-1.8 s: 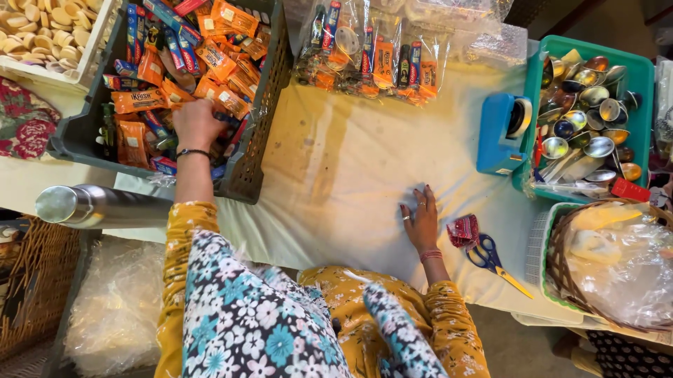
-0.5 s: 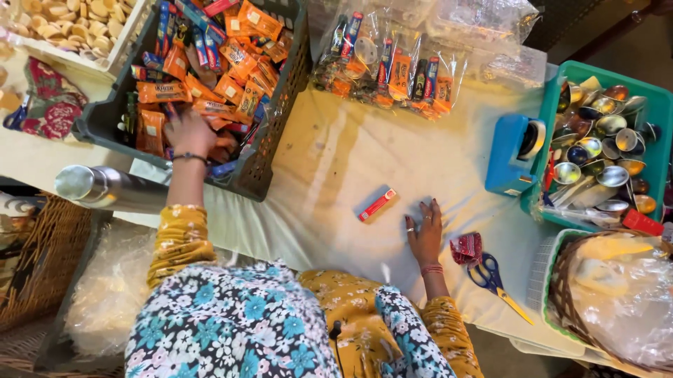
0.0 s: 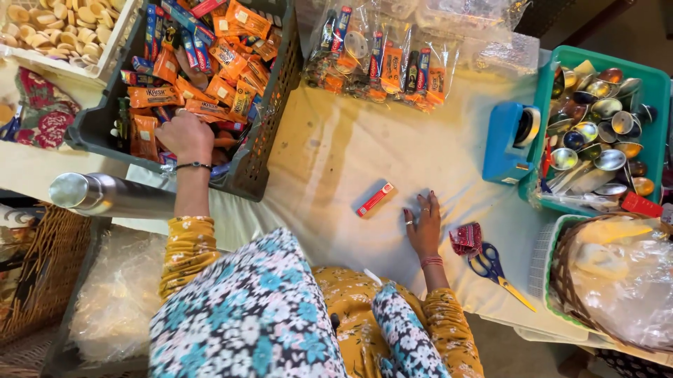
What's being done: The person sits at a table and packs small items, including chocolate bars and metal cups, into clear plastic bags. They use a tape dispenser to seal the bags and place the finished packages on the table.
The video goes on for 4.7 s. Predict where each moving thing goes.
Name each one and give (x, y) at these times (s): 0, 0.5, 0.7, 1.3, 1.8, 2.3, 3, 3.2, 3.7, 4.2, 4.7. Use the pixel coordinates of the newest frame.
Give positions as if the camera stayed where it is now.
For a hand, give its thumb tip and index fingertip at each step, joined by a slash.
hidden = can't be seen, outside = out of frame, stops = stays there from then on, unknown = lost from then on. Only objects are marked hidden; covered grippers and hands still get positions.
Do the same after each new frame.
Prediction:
small red and blue toothpaste box: (375, 200) (375, 200) (375, 200) (375, 200) (375, 200) (375, 200) (375, 200) (375, 200) (365, 194) (384, 189) (396, 213)
small dark green bottle: hidden hidden (372, 199) (390, 179) (370, 189) stops
small shiny metal cup: (564, 159) (564, 159) (564, 159) (564, 159) (564, 159) (572, 163) (417, 197) (420, 202) stops
red patterned cloth: (465, 238) (465, 238) (465, 238) (465, 238) (465, 238) (465, 238) (465, 238) (463, 235) (458, 226) (437, 217) (413, 207)
left hand: (195, 121)/(185, 120) (283, 141)/(284, 136) (363, 194)/(359, 195) (378, 213)/(376, 189) (375, 214)/(375, 191) (375, 214)/(375, 191) (367, 211)/(370, 190) (362, 208)/(361, 188) (357, 206)/(348, 186) (382, 219)/(383, 204) (399, 237)/(391, 207)
right hand: (407, 210)/(420, 195) (411, 211)/(426, 196) (410, 211)/(425, 195) (463, 192)/(461, 183) (555, 167)/(581, 155) (566, 162)/(574, 162) (413, 197)/(418, 188) (449, 215)/(461, 206) (470, 232)/(469, 211) (388, 235)/(385, 200) (407, 211)/(415, 194)

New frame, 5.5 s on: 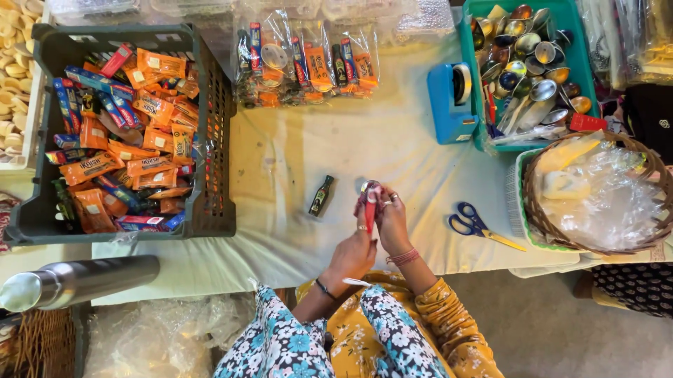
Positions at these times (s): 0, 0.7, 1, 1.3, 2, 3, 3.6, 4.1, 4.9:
small red and blue toothpaste box: (370, 209) (365, 196) (372, 216) (363, 201) (362, 213) (361, 187) (353, 196) (360, 206) (358, 200)
red patterned cloth: (367, 201) (372, 202) (381, 205) (361, 210) (370, 206) (351, 208) (351, 214) (357, 213) (353, 219)
left hand: (373, 239)/(354, 201) (364, 219)/(352, 210) (370, 240)/(356, 240) (358, 223)/(347, 225) (360, 231)/(345, 238) (356, 215)/(351, 222) (359, 225)/(362, 243) (360, 232)/(352, 242) (344, 225)/(354, 241)
right hand: (379, 192)/(374, 189) (379, 195)/(360, 198) (387, 191)/(367, 192) (364, 201)/(349, 203) (378, 193)/(357, 197) (366, 197)/(349, 205) (365, 201)/(350, 213) (366, 203)/(354, 210) (365, 208)/(348, 217)

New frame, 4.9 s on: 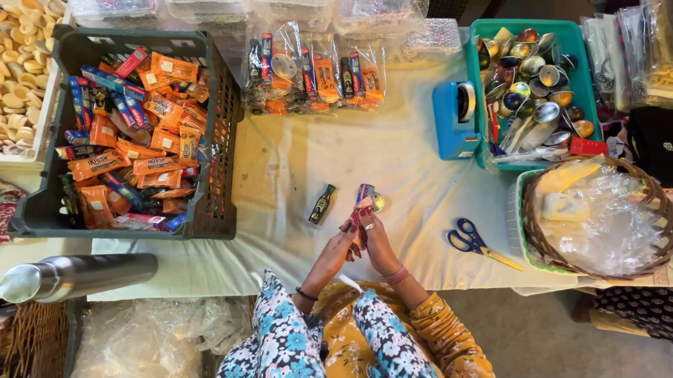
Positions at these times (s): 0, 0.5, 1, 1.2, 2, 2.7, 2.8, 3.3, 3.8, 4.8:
small red and blue toothpaste box: (363, 204) (329, 211) (359, 239) (365, 247) (328, 214) (362, 228) (359, 221) (352, 209) (323, 214) (326, 206)
red patterned cloth: (357, 222) (375, 211) (366, 217) (364, 217) (362, 206) (362, 211) (353, 206) (347, 208) (334, 235) (338, 229)
left hand: (347, 229)/(357, 245) (340, 229)/(343, 229) (347, 232)/(346, 224) (348, 234)/(351, 230) (343, 224)/(331, 221) (355, 227)/(359, 238) (352, 224)/(349, 224) (351, 216)/(332, 207) (316, 194)/(322, 190) (332, 201)/(332, 186)
right hand: (369, 212)/(352, 220) (390, 200)/(371, 190) (380, 212)/(358, 199) (372, 211)/(355, 204) (380, 209)/(365, 205) (378, 204)/(366, 205) (380, 207)/(366, 203) (367, 212)/(354, 206) (343, 230)/(329, 235) (350, 231)/(335, 228)

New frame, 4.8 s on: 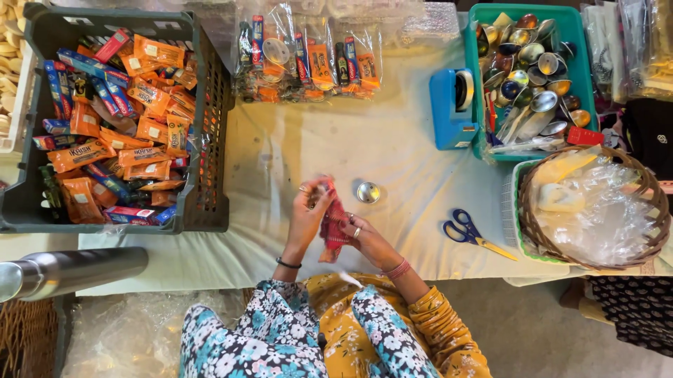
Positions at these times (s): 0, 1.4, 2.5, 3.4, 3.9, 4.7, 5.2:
small red and blue toothpaste box: (321, 197) (324, 195) (286, 204) stops
small dark green bottle: (322, 187) (322, 187) (342, 189) (365, 214) (374, 213) (366, 215) (354, 201)
red patterned cloth: (333, 220) (340, 227) (362, 203) (367, 202) (379, 206) (372, 203) (353, 199)
left hand: (328, 192)/(328, 178) (334, 198)/(322, 181) (350, 204)/(338, 205) (371, 235)/(353, 228) (378, 238)/(361, 237) (362, 224)/(348, 212) (357, 214)/(342, 186)
right hand: (345, 223)/(331, 219) (343, 223)/(334, 219) (376, 202)/(359, 194) (374, 193)/(379, 175) (386, 193)/(362, 199) (382, 198)/(367, 196) (360, 206)/(349, 194)

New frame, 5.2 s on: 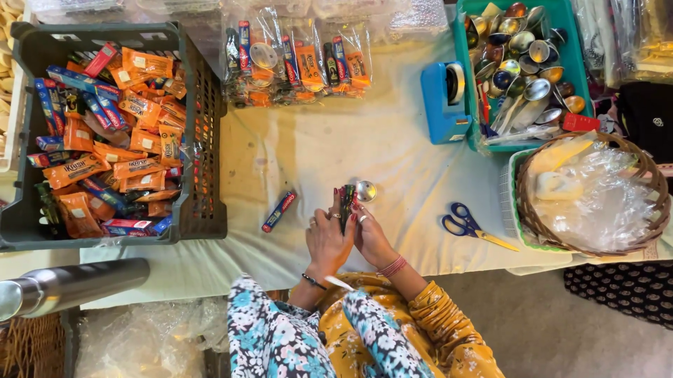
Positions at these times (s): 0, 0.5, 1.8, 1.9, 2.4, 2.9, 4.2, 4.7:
small dark green bottle: (346, 207) (332, 230) (328, 216) (327, 217) (339, 225) (324, 206) (338, 238) (336, 220)
red patterned cloth: (348, 205) (330, 229) (336, 226) (336, 228) (345, 220) (328, 207) (335, 243) (343, 223)
left hand: (353, 219)/(336, 193) (319, 200)/(329, 194) (307, 194)/(308, 195) (306, 194)/(304, 196) (321, 201)/(319, 197) (303, 201)/(300, 197) (334, 211)/(338, 202) (332, 207)/(328, 198)
right hand: (356, 211)/(344, 200) (342, 221)/(325, 227) (343, 223)/(332, 218) (345, 217)/(332, 219) (349, 215)/(334, 219) (343, 222)/(335, 208) (346, 227)/(324, 243) (336, 230)/(336, 223)

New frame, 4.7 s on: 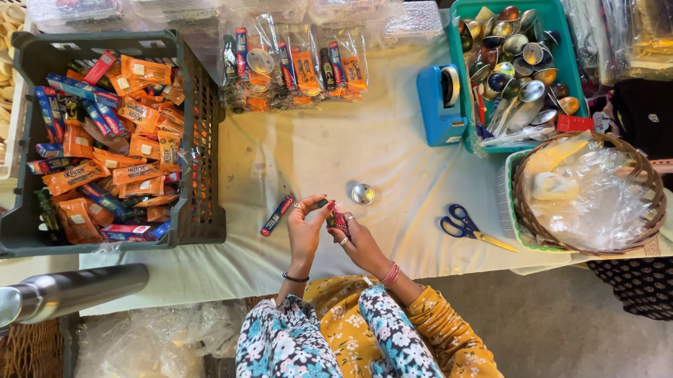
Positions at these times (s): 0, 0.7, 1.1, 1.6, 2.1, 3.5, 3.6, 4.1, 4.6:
small dark green bottle: (333, 219) (331, 209) (310, 212) (354, 252) (356, 227) (357, 220) (350, 208) (353, 206) (365, 233)
red patterned cloth: (341, 223) (348, 229) (359, 215) (371, 219) (362, 212) (357, 211) (351, 214) (351, 213) (371, 217)
left hand: (330, 207)/(326, 199) (341, 215)/(337, 200) (330, 220)/(330, 208) (360, 249)/(355, 264) (359, 240)/(357, 250) (362, 235)/(361, 252) (353, 231)/(353, 244) (349, 228)/(354, 244) (299, 141)/(243, 106)
right hand: (333, 230)/(334, 223) (353, 213)/(337, 232) (372, 201)/(349, 199) (377, 198)/(368, 218) (376, 199)/(355, 207) (369, 202)/(352, 212) (356, 212)/(344, 216) (359, 210)/(340, 214) (379, 200)/(365, 214)

